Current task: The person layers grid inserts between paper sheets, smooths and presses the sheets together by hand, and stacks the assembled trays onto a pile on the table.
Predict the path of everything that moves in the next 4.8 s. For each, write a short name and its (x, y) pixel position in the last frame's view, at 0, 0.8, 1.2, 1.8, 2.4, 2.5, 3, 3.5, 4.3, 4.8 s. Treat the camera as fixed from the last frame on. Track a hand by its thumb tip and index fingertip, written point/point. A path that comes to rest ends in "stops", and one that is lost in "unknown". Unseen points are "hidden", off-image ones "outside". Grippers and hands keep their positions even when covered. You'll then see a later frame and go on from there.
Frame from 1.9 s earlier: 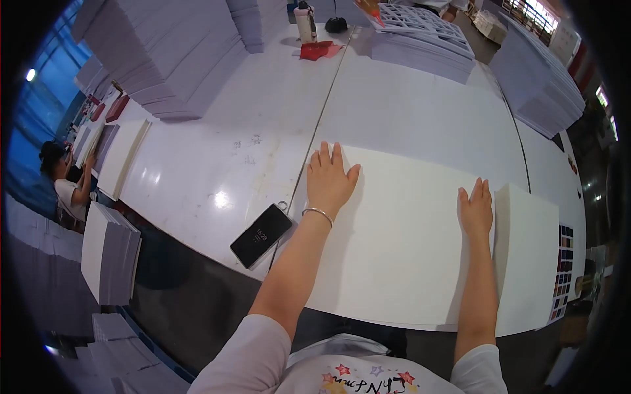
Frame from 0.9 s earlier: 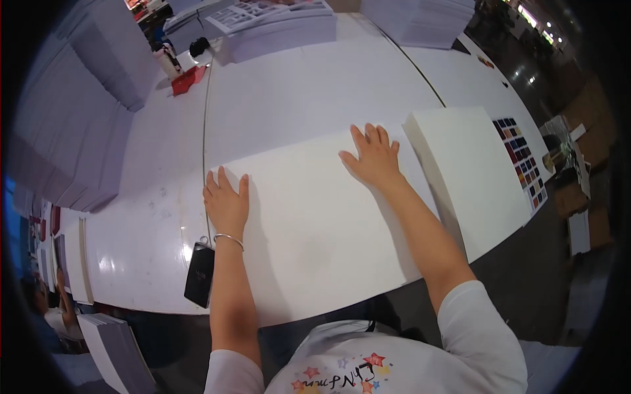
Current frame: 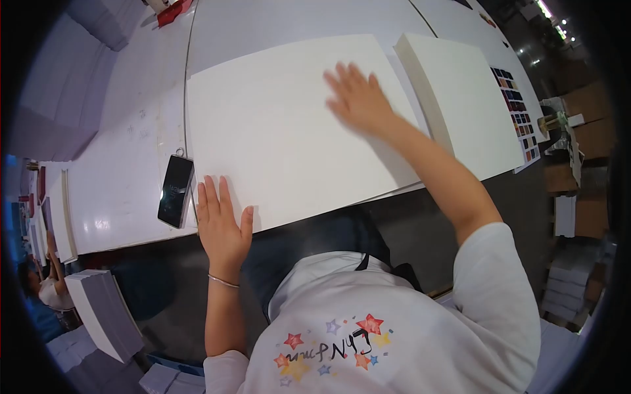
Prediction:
lavender grid insert: hidden (221, 21) (221, 21) (269, 19) (263, 1) (268, 43) (307, 114) (286, 131) (294, 129) (294, 129)
left hand: (248, 208)/(222, 179) (207, 164)/(215, 161) (196, 179)/(202, 170) (198, 234)/(182, 212) (175, 247)/(165, 226) (181, 250)/(168, 228) (242, 252)/(196, 227) (229, 249)/(186, 235) (220, 247)/(181, 232) (216, 248)/(176, 235)
right hand: (333, 105)/(333, 76) (405, 100)/(395, 105) (398, 100)/(398, 97) (304, 45)/(316, 13) (351, 14)/outside (367, 67)/(378, 13) (435, 131)/(446, 113) (412, 215)/(424, 154) (477, 162)/(502, 174) (487, 162)/(508, 170)

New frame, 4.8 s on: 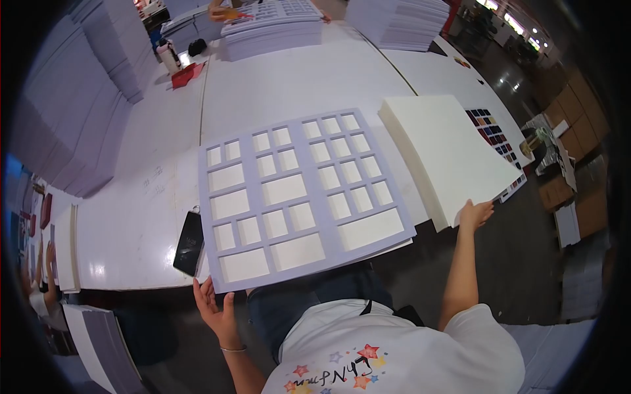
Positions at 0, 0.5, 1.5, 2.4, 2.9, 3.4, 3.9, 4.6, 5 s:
white paper sheet: (449, 153) (386, 101) (278, 192) (284, 194) (291, 199) (303, 205) (305, 204) (308, 205) (309, 199)
left hand: (231, 292)/(194, 279) (233, 290)/(202, 277) (235, 291)/(199, 279) (234, 292)/(218, 282) stops
right hand: (471, 198)/(492, 200) (460, 175)/(467, 161) (403, 177)/(404, 149) (406, 180)/(407, 152) (401, 184)/(403, 156) (395, 186)/(397, 160) (393, 187)/(394, 160) (391, 188)/(392, 162) (391, 190)/(393, 165)

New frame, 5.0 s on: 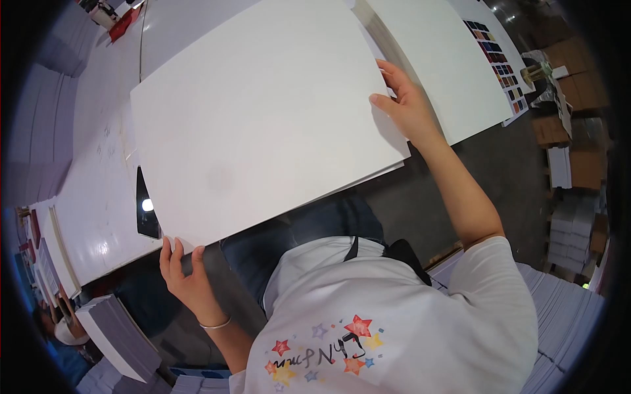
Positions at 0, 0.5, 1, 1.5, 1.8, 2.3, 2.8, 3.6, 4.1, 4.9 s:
white paper sheet: (266, 118) (267, 116) (239, 117) (243, 109) (240, 111) (242, 114) (239, 121) stops
left hand: (196, 250)/(176, 241) (196, 250)/(176, 240) (153, 207)/(142, 201) (145, 121)/(130, 115) (143, 120)/(131, 113) (139, 115)/(120, 106) (164, 86)/(138, 90) (206, 191)/(176, 162) (206, 196)/(176, 167) (179, 252)/(182, 227)
right hand: (372, 98)/(373, 66) (372, 99)/(372, 68) (374, 101)/(374, 73) (380, 104)/(375, 72) (375, 67)/(371, 47) (321, 27)/(330, 23) (309, 28)/(315, 5) (280, 27)/(282, 3) (317, 159)/(304, 117) (416, 141)/(404, 122)

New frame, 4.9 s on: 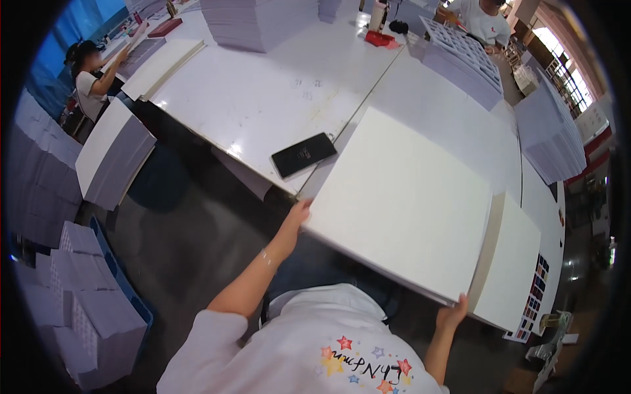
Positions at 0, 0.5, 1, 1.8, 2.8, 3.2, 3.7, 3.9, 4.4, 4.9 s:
stack of assembled grid trays: (404, 202) (462, 163) (448, 134) (449, 111) (232, 113) (233, 115) (235, 101) stops
lavender grid insert: hidden (440, 117) (440, 117) (440, 117) (440, 117) (440, 117) (440, 117) (440, 117) (439, 123) (412, 193)
left hand: (304, 210)/(312, 200) (357, 170)/(349, 91) (360, 114)/(364, 100) (354, 115)/(355, 96) (166, 133)/(183, 132) (167, 131)/(168, 132) (279, 102)/(277, 80) (280, 101)/(275, 79) (329, 169)/(331, 145) (354, 228)/(369, 202)
right hand: (463, 296)/(463, 283) (568, 215)/(545, 214) (522, 202)/(511, 185) (514, 186)/(505, 174) (282, 44)/(280, 65) (386, 89)/(391, 86) (424, 181)/(423, 179) (422, 181)/(421, 178) (448, 164)/(453, 156) (427, 268)/(436, 253)

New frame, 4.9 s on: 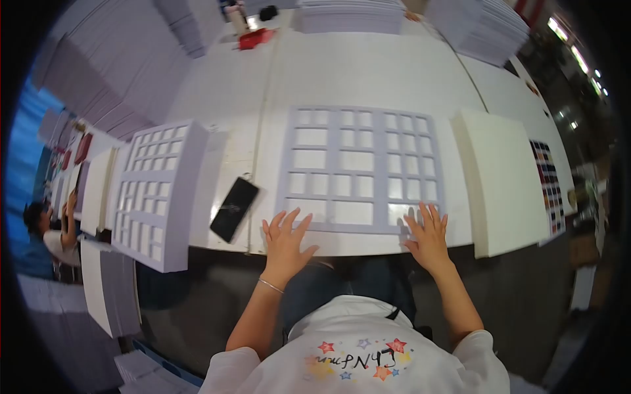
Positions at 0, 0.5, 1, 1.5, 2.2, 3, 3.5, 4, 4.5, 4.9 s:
lavender grid insert: (360, 167) (360, 176) (350, 177) (350, 177) hidden hidden hidden hidden hidden hidden
white paper sheet: (505, 177) (503, 180) (513, 178) (431, 123) (350, 163) (355, 168) (359, 173) (360, 172) (358, 182) (359, 182)
left hand: (311, 247)/(308, 217) (316, 250)/(309, 224) (288, 248)/(258, 225) (282, 251)/(250, 227) (284, 248)/(248, 227) (284, 245)/(267, 230) (285, 245)/(278, 236) stops
right hand: (411, 238)/(412, 219) (501, 227)/(522, 248) (516, 228)/(536, 233) (489, 207)/(500, 191) (444, 190)/(451, 165) (443, 193)/(451, 168) (440, 194)/(449, 170) (435, 196)/(441, 175) (431, 199)/(438, 180) (429, 201)/(439, 180)

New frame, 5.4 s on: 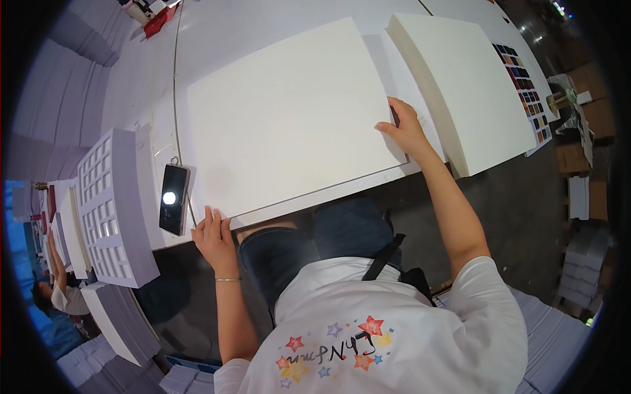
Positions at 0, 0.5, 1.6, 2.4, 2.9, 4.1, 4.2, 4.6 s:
white paper sheet: (288, 123) (286, 122) (231, 140) (243, 130) (249, 125) (291, 85) stops
left hand: (226, 221)/(216, 212) (225, 220)/(216, 212) (220, 136)/(200, 133) (215, 102)/(194, 100) (214, 101)/(194, 100) (219, 94)/(200, 84) (220, 95)/(200, 85) (239, 186)/(214, 164)
right hand: (379, 125)/(384, 100) (379, 126)/(383, 100) (388, 127)/(389, 99) (394, 128)/(393, 94) (357, 54)/(364, 54) unknown

